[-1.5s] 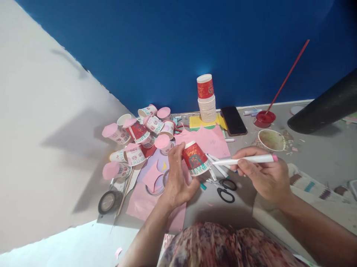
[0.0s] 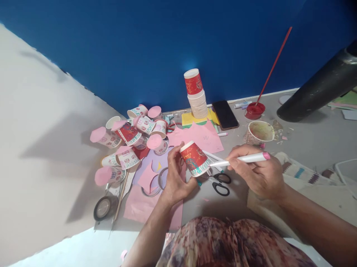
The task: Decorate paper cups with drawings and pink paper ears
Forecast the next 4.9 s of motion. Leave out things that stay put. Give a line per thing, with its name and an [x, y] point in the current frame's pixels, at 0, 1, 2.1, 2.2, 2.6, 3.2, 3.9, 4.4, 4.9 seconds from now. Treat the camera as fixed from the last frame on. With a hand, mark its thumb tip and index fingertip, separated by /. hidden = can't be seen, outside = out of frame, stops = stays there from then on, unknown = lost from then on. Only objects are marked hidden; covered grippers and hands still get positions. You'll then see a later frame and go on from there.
red and white paper cup with teal drawings: [195, 159] [196, 160] [196, 160] [197, 162] [206, 166] [196, 162] stops
white marker with pink end: [240, 159] [242, 157] [241, 148] [231, 147] [220, 151] [240, 169] [238, 169] [241, 167] [242, 164]
left hand: [200, 174]/[183, 149] [203, 174]/[182, 152] [204, 175]/[183, 152] [207, 179]/[186, 152] [209, 194]/[192, 149] [200, 179]/[187, 149] [199, 182]/[189, 151] [201, 181]/[188, 151] [204, 179]/[188, 151]
right hand: [230, 158]/[228, 165] [232, 155]/[232, 162] [231, 153]/[226, 146] [221, 169]/[218, 144] [213, 186]/[209, 147] [231, 171]/[223, 171] [228, 168]/[225, 175] [230, 165]/[227, 173] [232, 161]/[229, 171]

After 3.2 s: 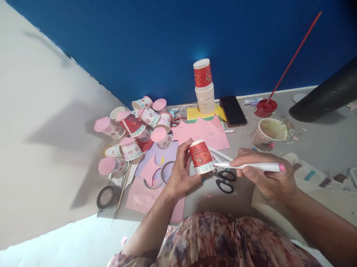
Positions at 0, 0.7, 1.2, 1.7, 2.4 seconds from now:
white marker with pink end: [250, 167] [248, 166] [251, 165] [252, 162] [258, 159]
left hand: [204, 174]/[193, 144] [202, 177]/[194, 145] [205, 176]/[193, 146] [209, 175]/[193, 146] [213, 175]/[192, 146]
right hand: [241, 168]/[231, 168] [236, 165]/[232, 172] [239, 162]/[236, 170] [242, 158]/[238, 168] [250, 155]/[242, 165]

